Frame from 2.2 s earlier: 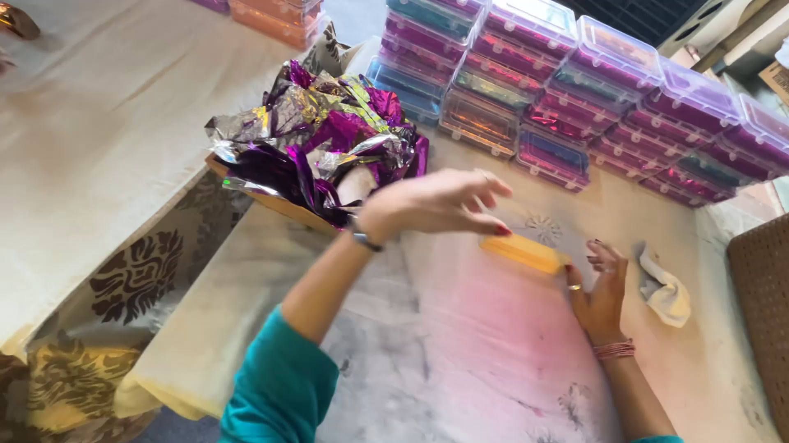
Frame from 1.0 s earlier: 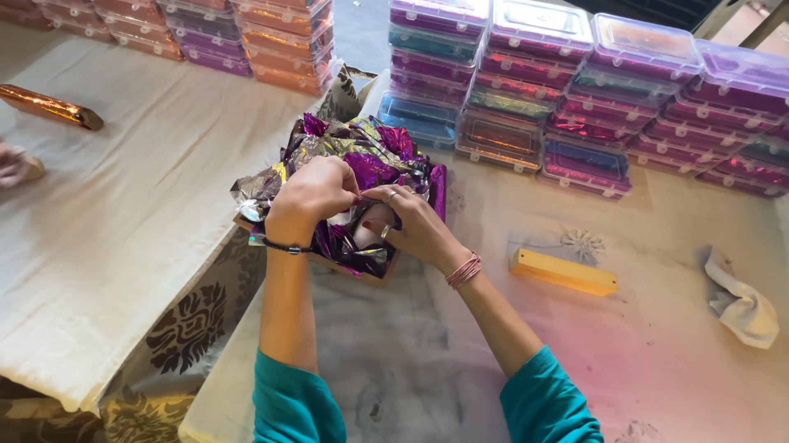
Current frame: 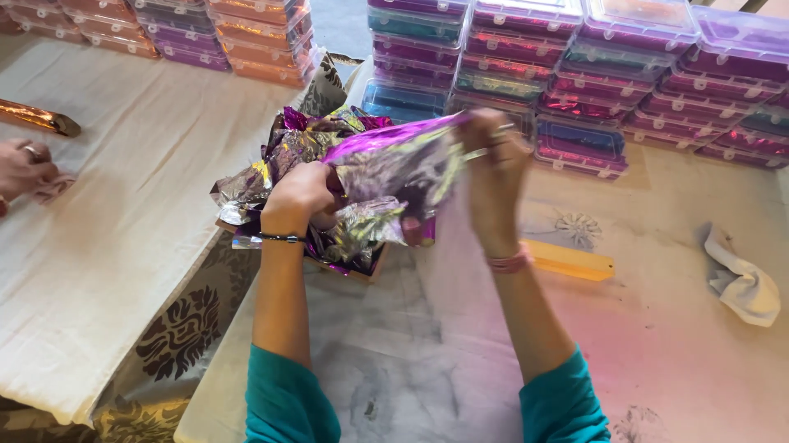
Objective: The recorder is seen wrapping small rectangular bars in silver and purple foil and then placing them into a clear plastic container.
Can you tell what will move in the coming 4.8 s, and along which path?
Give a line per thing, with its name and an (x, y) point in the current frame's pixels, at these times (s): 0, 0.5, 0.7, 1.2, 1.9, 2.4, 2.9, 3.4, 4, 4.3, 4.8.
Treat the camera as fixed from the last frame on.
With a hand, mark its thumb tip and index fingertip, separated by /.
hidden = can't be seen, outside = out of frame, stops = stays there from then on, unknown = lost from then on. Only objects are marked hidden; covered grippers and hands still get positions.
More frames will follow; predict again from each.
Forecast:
large metallic foil sheet: (397, 166) (510, 188) (532, 206) (507, 253) (401, 139) (258, 146) (246, 158) (275, 153) (505, 219) (534, 299) (352, 312)
small brown and silver foil scrap: (367, 229) (367, 229) (367, 229) (367, 229) (394, 335) (437, 221) (362, 268) (359, 256) (345, 235) (338, 224) hidden
left hand: (332, 206)/(329, 187) (398, 200)/(377, 170) (471, 232)/(468, 194) (476, 203)/(479, 195) (364, 149)/(384, 141) (343, 161)/(347, 148) (331, 214)/(334, 204) (369, 154)/(369, 147) (494, 244)/(487, 227) (504, 305)/(504, 298) (385, 189)/(369, 159)
right hand: (463, 125)/(457, 126) (608, 140)/(609, 139) (609, 159)/(609, 155) (598, 182)/(593, 176) (420, 343)/(389, 309) (436, 248)/(434, 218) (393, 274)/(374, 270) (369, 307)/(370, 276) (626, 262)/(533, 261) (679, 289)/(610, 284) (496, 372)/(567, 287)

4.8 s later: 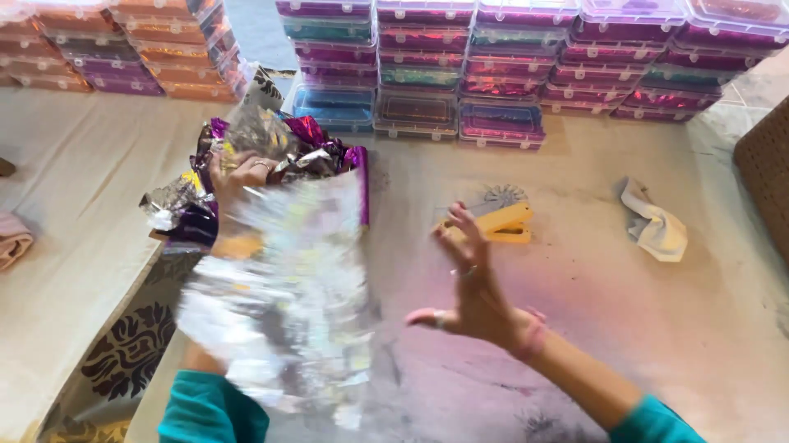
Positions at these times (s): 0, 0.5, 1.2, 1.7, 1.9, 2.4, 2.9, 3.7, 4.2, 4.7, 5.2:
large metallic foil sheet: (286, 295) (268, 304) (463, 308) (494, 315) (502, 316) (477, 340) (475, 340) (474, 337) (485, 263) stops
yellow rectangular bar stack: (491, 225) (491, 225) (491, 225) (491, 225) (491, 225) (491, 225) (491, 225) (480, 228) (526, 224) (492, 266) (490, 260)
left hand: (297, 175)/(279, 150) (255, 261)/(274, 283) (467, 369)/(479, 349) (498, 362)/(505, 302) (505, 370)/(502, 294) (506, 396)/(467, 314) (520, 392)/(517, 305) (521, 389)/(519, 304) (520, 299)/(515, 234) (441, 198)/(472, 193) (459, 271)/(458, 243)
right hand: (405, 321)/(442, 232) (230, 378)/(211, 266) (506, 317)/(499, 301) (538, 286)/(528, 267) (569, 258)/(572, 251) (526, 288)/(528, 268) (506, 240)/(513, 193) (494, 244)/(498, 217) (544, 238)/(561, 211) (510, 283)/(516, 254) (526, 280)/(532, 249)

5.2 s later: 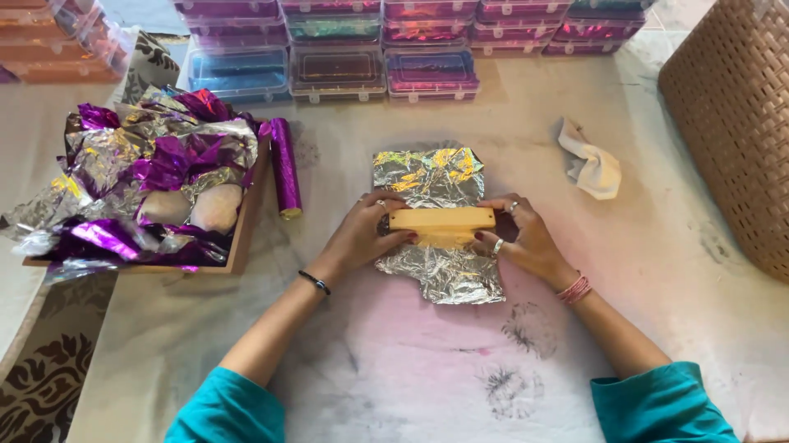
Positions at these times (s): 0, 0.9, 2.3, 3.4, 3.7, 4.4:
large metallic foil sheet: (439, 228) (439, 228) (439, 228) (441, 194) stops
left hand: (411, 239)/(407, 209) (401, 239)/(394, 213) (402, 238)/(393, 216) (428, 205)/(426, 199) (428, 202)/(424, 202) (413, 214)/(416, 214)
right hand: (479, 238)/(482, 205) (483, 238)/(485, 212) (486, 233)/(483, 206) (504, 219)/(489, 207) (481, 212)/(479, 200) (484, 206)/(485, 213)

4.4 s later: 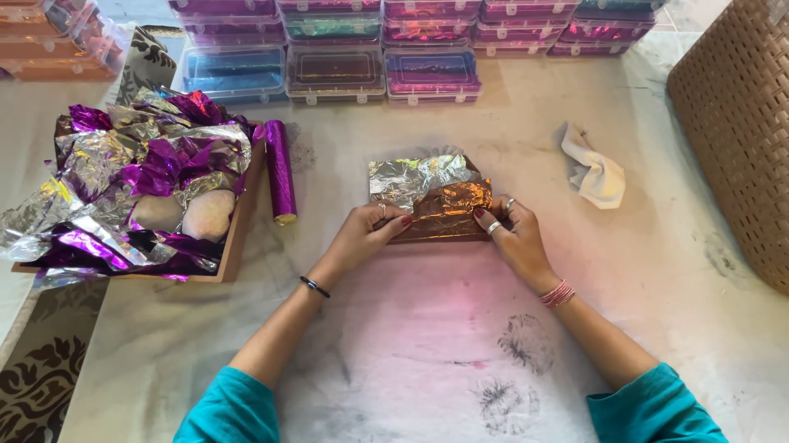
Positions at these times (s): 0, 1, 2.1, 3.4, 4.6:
left hand: (407, 222)/(410, 221) (393, 206)/(404, 190) (415, 259)/(417, 228) (437, 250)/(439, 223) (421, 224)/(386, 172)
right hand: (480, 214)/(481, 221) (454, 247)/(446, 215) (460, 250)/(454, 224) (465, 227)/(463, 193) (466, 240)/(474, 209)

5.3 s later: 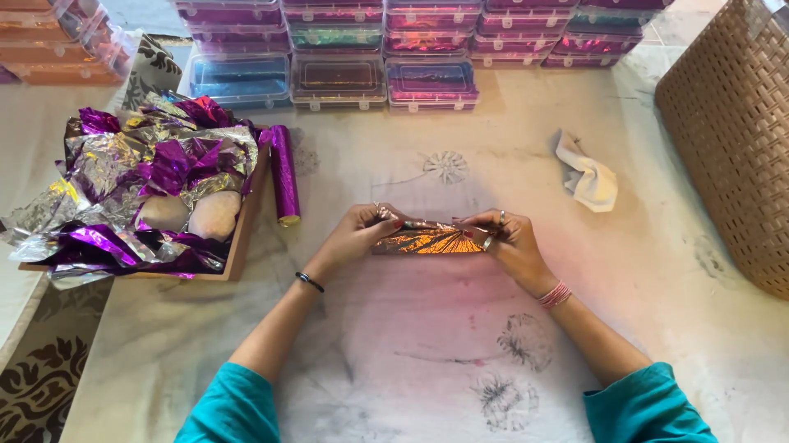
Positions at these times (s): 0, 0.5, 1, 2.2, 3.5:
large metallic foil sheet: (429, 237) (436, 234) (430, 235) (436, 232) (365, 172)
yellow rectangular bar stack: (429, 242) (436, 237) (430, 237) (436, 234) (365, 172)
left hand: (398, 221)/(408, 225) (408, 227)/(414, 221) (401, 224)/(412, 216) (404, 220)/(408, 213) (368, 209)/(347, 188)
right hand: (473, 231)/(464, 223) (471, 229)/(464, 223) (469, 246)/(457, 220) (467, 236)/(462, 219) (469, 226)/(482, 195)

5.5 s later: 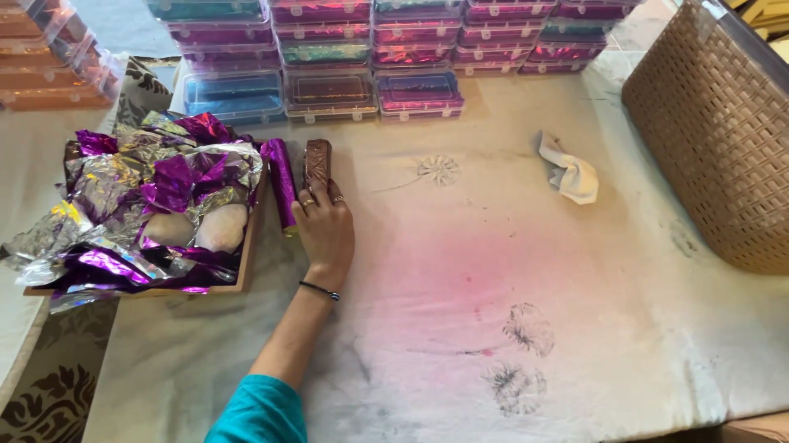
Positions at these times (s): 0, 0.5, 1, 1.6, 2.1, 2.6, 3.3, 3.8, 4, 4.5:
clear plastic hinged container: hidden hidden hidden (430, 186) (404, 225) (435, 214) (457, 232) (449, 235) (435, 216) (418, 207)
white cloth: (568, 170) (568, 170) (568, 170) (568, 170) (568, 170) (568, 170) (568, 170) (568, 170) (568, 170) (499, 199)
left hand: (334, 203)/(327, 181) (333, 203)/(326, 178) (334, 204)/(325, 179) (435, 250)/(393, 184) (427, 259)/(408, 209) (436, 269)/(395, 191) (396, 240)/(426, 216) (403, 229)/(418, 232) (389, 219)/(410, 224) (371, 214)/(394, 216)

